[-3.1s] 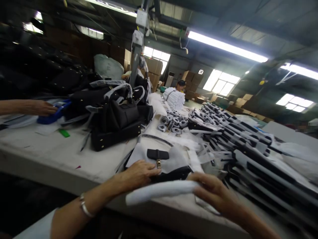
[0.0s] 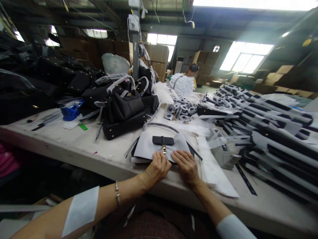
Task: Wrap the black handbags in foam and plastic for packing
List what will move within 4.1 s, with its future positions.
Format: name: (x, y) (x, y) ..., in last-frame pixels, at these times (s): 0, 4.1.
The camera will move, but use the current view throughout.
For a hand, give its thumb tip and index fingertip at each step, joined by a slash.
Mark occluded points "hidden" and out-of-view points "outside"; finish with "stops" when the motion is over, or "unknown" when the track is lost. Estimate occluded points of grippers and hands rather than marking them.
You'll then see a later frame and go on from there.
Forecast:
left hand: (166, 163)/(166, 159) (63, 224)/(30, 230)

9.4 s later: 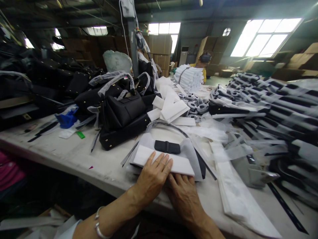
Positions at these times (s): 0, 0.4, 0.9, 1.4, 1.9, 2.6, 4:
black handbag with gold clasp in white wrap: (167, 156) (167, 156) (166, 155) (166, 156) (167, 155) (166, 155) (158, 153)
rectangular white foam pad: (164, 161) (165, 162) (161, 163) (162, 165) (162, 162) (163, 162) (156, 149)
left hand: (168, 172)/(172, 161) (164, 174)/(171, 163) (163, 178)/(170, 171) (164, 179)/(171, 168) (160, 174)/(166, 163) (162, 172)/(167, 163) (156, 160)/(161, 153)
right hand: (170, 181)/(166, 171) (173, 184)/(166, 175) (176, 174)/(173, 161) (175, 175)/(171, 166) (177, 181)/(171, 166) (176, 175)/(170, 165) (166, 158)/(165, 158)

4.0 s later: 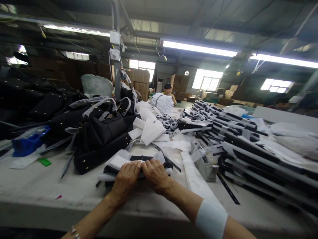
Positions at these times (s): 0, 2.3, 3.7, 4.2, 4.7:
black handbag with gold clasp in white wrap: (139, 169) (129, 163) (125, 151) (128, 152) (129, 151)
white foam tube: (110, 177) (128, 171) (118, 155) (121, 156) (121, 156)
rectangular white foam pad: (137, 161) (111, 156) (112, 145) (114, 148) (115, 146)
long translucent wrapping strip: hidden hidden (168, 141) (165, 169) (162, 169)
left hand: (137, 170)/(141, 163) (116, 171)/(116, 162) (115, 165)/(109, 158) (118, 165)/(111, 158) (118, 165)/(111, 158)
right hand: (145, 168)/(145, 168) (180, 171)/(176, 159) (164, 129)/(164, 125) (168, 165)/(170, 159) (165, 173)/(166, 163)

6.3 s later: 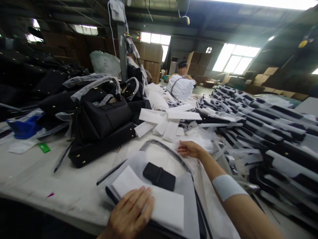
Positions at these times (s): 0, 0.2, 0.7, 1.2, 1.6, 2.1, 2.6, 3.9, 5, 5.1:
black handbag with gold clasp in white wrap: (154, 189) (156, 186) (156, 188) (152, 184) (154, 184) (154, 184) (152, 184) (148, 178) stops
rectangular white foam pad: (149, 198) (149, 193) (151, 194) (149, 188) (150, 188) (149, 187) (148, 185) (141, 182) (142, 185) (142, 185)
long translucent wrapping strip: (173, 150) (178, 147) (175, 158) (175, 157) (174, 156) (177, 159) (170, 206) outside (166, 143) (163, 141)
left hand: (139, 213)/(153, 199) (143, 207)/(155, 194) (147, 210)/(157, 196) (146, 201)/(156, 191) (147, 202)/(156, 192) (146, 201)/(156, 190) (146, 200)/(156, 191) (141, 201)/(150, 188) (162, 193)/(159, 192) (162, 192)/(159, 192)
right hand: (178, 141)/(177, 145) (182, 143)/(182, 145) (172, 161)/(177, 161) unknown

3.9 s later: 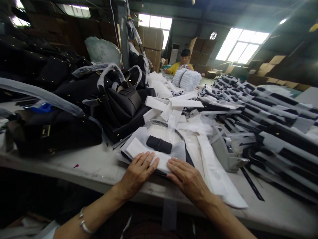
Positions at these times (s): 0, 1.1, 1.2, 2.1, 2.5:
long translucent wrapping strip: (170, 199) (170, 127) (167, 126) (180, 132) (182, 135)
left hand: (151, 169)/(158, 161) (168, 164)/(165, 164) stops
right hand: (170, 173)/(165, 164) (170, 136)/(174, 140) (170, 136)/(172, 139) (176, 141)/(177, 143) (177, 142)/(176, 143)

